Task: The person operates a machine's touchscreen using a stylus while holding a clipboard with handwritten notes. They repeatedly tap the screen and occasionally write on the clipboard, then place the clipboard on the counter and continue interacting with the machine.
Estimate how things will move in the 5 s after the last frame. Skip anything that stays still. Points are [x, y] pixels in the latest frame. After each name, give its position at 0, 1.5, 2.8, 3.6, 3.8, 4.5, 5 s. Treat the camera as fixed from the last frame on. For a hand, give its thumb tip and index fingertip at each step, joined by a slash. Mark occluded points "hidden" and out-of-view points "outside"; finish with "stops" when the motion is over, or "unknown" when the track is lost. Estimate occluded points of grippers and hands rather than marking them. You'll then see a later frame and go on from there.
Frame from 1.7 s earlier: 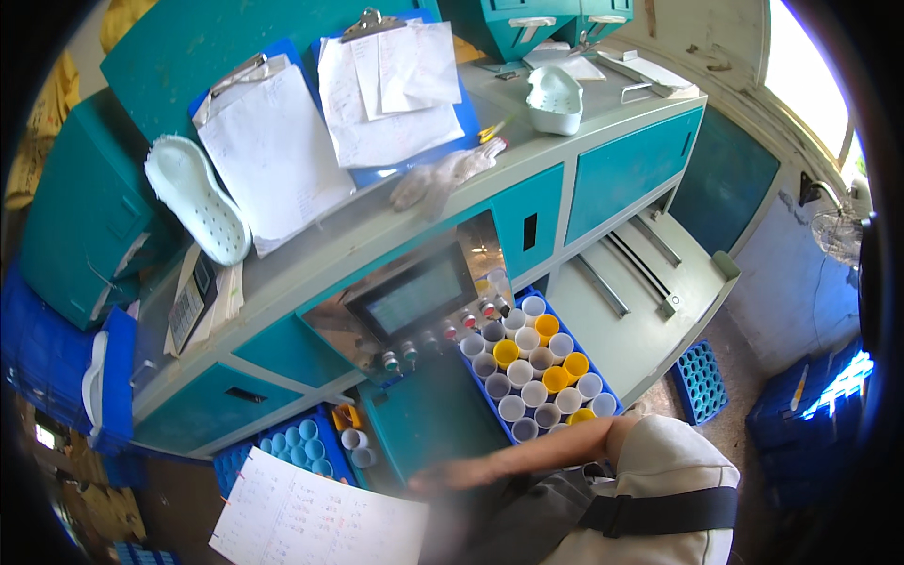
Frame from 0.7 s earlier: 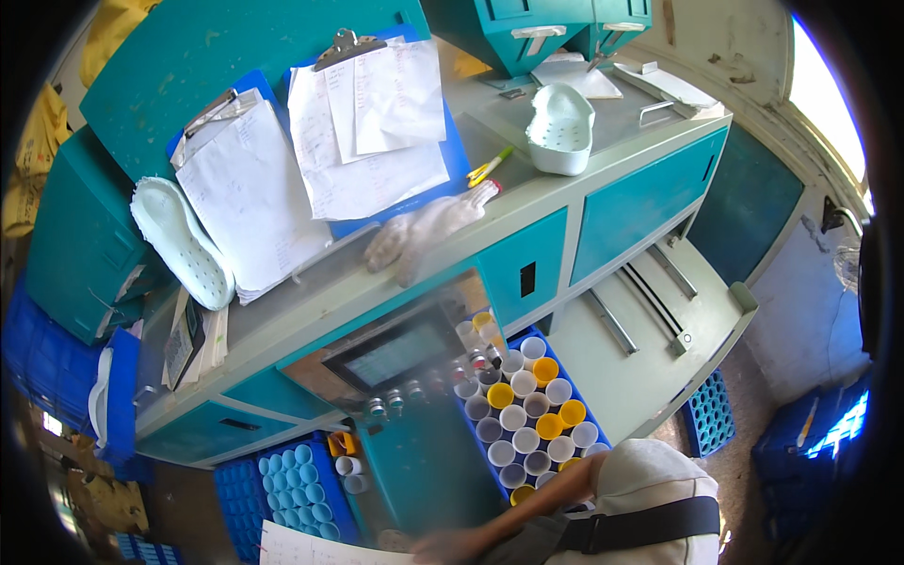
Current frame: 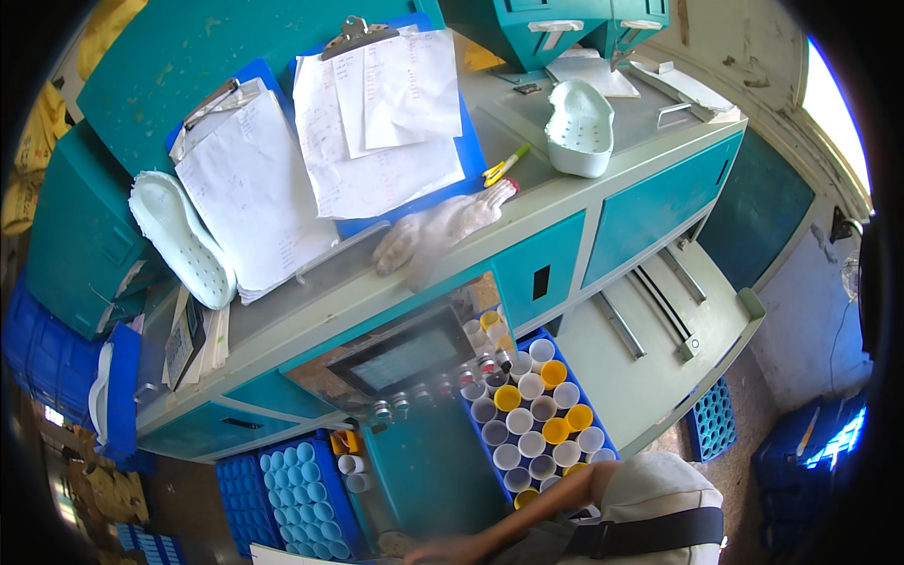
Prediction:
left hand: outside outside [263, 554]/[271, 551] [264, 556]/[271, 551] [266, 556]/[271, 551] outside/[242, 554] outside/[289, 557]
right hand: outside [386, 142]/[391, 122] [398, 131]/[396, 115] stops

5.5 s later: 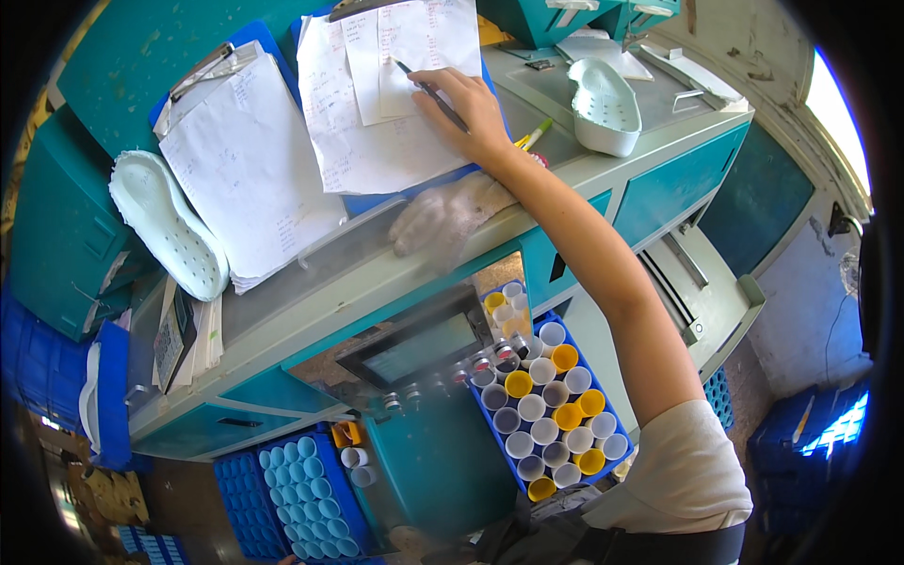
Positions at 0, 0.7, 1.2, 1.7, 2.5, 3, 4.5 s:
black stylus pen: [435, 97] [435, 98] [435, 97] [434, 98] [434, 97] [436, 97] [453, 417]
left hand: outside/[294, 559] outside outside outside/[295, 564] [303, 560]/[303, 553] [279, 561]/[265, 554] [277, 550]/[284, 540]
right hand: [416, 99]/[413, 82] [416, 98]/[413, 82] [416, 98]/[413, 82] [415, 99]/[411, 81] [415, 98]/[413, 82] [418, 97]/[417, 81] [434, 410]/[426, 399]

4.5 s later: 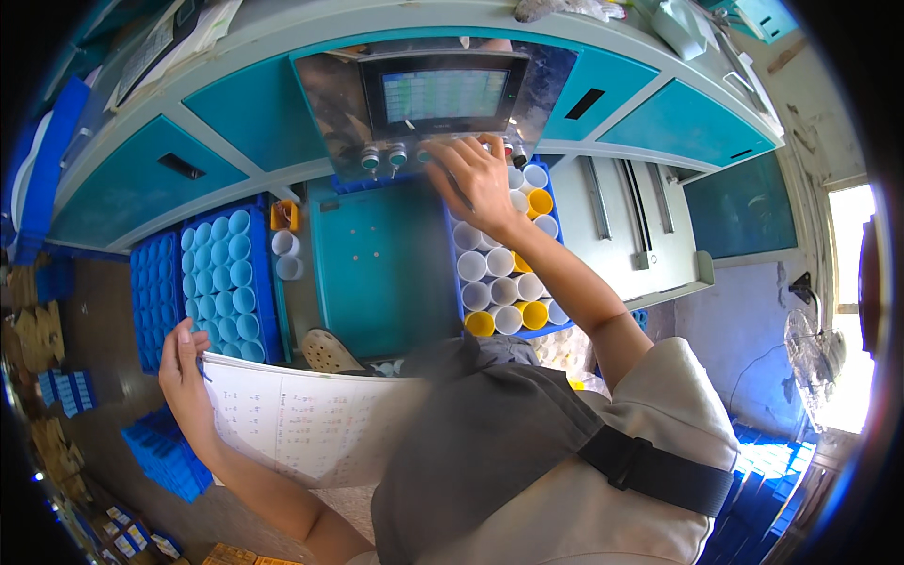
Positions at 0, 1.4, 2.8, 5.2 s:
ring-bound white notepad with handwritten notes: [308, 421] hidden [304, 414] [239, 416]
black stylus pen: [448, 178] [448, 174] [525, 147] [485, 211]
right hand: [428, 165]/[427, 147] [427, 163]/[426, 143] [509, 133]/[509, 120] [476, 208]/[477, 194]

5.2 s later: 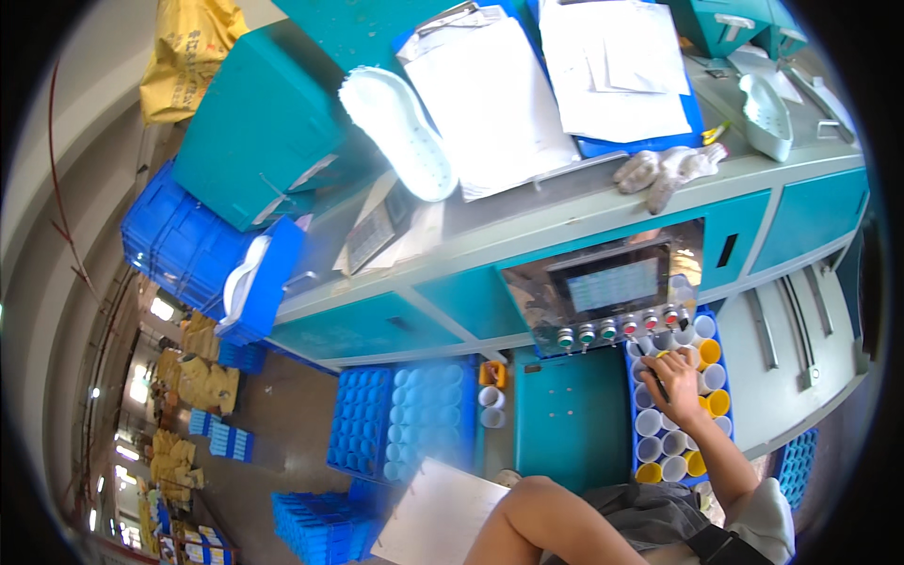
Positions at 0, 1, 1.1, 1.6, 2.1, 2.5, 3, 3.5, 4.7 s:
black stylus pen: [654, 376] [641, 377] [641, 378] [638, 379] [635, 381] [631, 384] [634, 383] [622, 357] [614, 356]
right hand: [646, 374]/[647, 362] [629, 378]/[631, 366] [629, 378]/[631, 365] [628, 379]/[628, 366] [625, 382]/[627, 369] [620, 384]/[621, 370] [618, 377]/[619, 359] [611, 352]/[607, 336] [602, 351]/[599, 334]

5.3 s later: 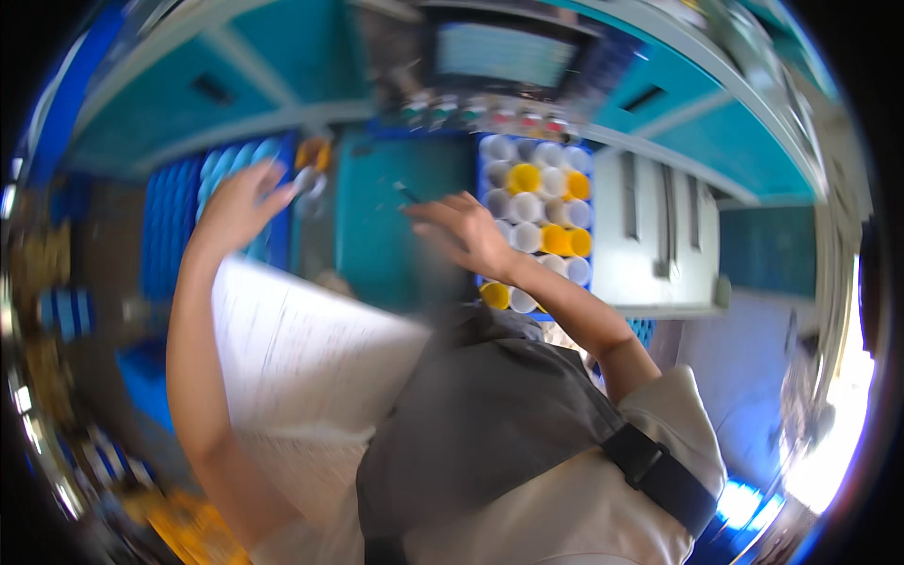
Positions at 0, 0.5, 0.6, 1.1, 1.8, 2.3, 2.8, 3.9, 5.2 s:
ring-bound white notepad with handwritten notes: [308, 353] [283, 353] [277, 350] [239, 338] [196, 348] [185, 342] [182, 340] [183, 338] [193, 329]
black stylus pen: [435, 220] [430, 294] [432, 282] [406, 247] [371, 265] [373, 268] [375, 270] [374, 272] [397, 251]
left hand: [294, 190]/[280, 173] [185, 216]/[165, 194] [129, 279]/[102, 264] [270, 419]/[262, 394] [276, 357]/[248, 346] [275, 329]/[243, 320] [279, 324]/[243, 315] [284, 324]/[247, 310] [280, 319]/[249, 306]
right hand: [418, 231]/[412, 214] [395, 319]/[387, 304] [396, 309]/[389, 296] [365, 267]/[359, 264] [330, 286]/[329, 280] [333, 293]/[329, 281] [336, 295]/[331, 284] [334, 296]/[331, 286] [374, 256]/[366, 260]

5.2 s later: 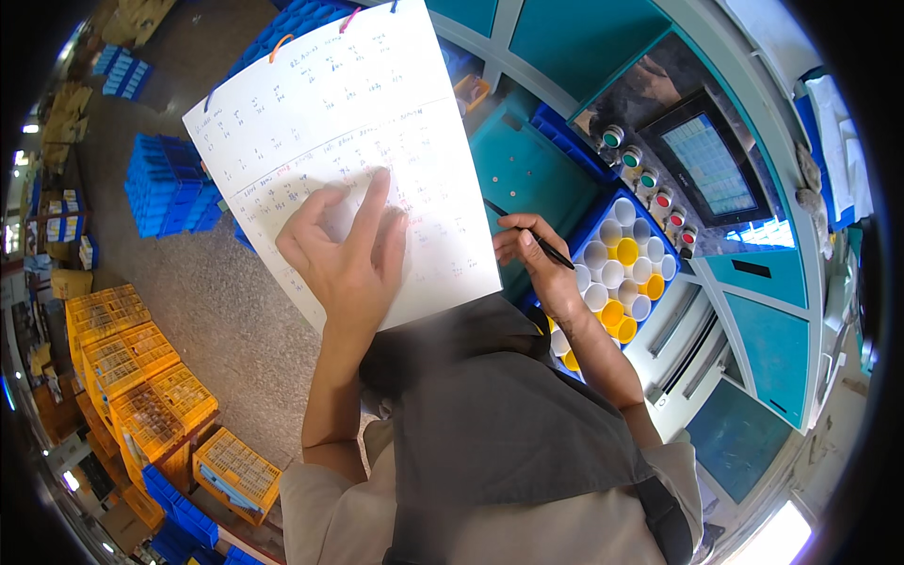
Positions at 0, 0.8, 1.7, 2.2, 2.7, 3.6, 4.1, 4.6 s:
ring-bound white notepad with handwritten notes: [350, 162] [363, 182] [350, 184] [358, 181] [352, 181] stops
black stylus pen: [537, 240] [658, 248] [691, 220] [687, 232] [695, 235] [703, 242] [682, 236] [722, 254]
left hand: [399, 218]/[382, 183] [364, 215]/[348, 176] [358, 213]/[337, 173] [364, 210]/[344, 171] stops
right hand: [518, 230]/[498, 225] [655, 220]/[667, 202] [689, 203]/[700, 193] [688, 219]/[695, 208] [695, 223]/[705, 211] [705, 234]/[712, 222] [682, 224]/[691, 215] [727, 239]/[735, 229]

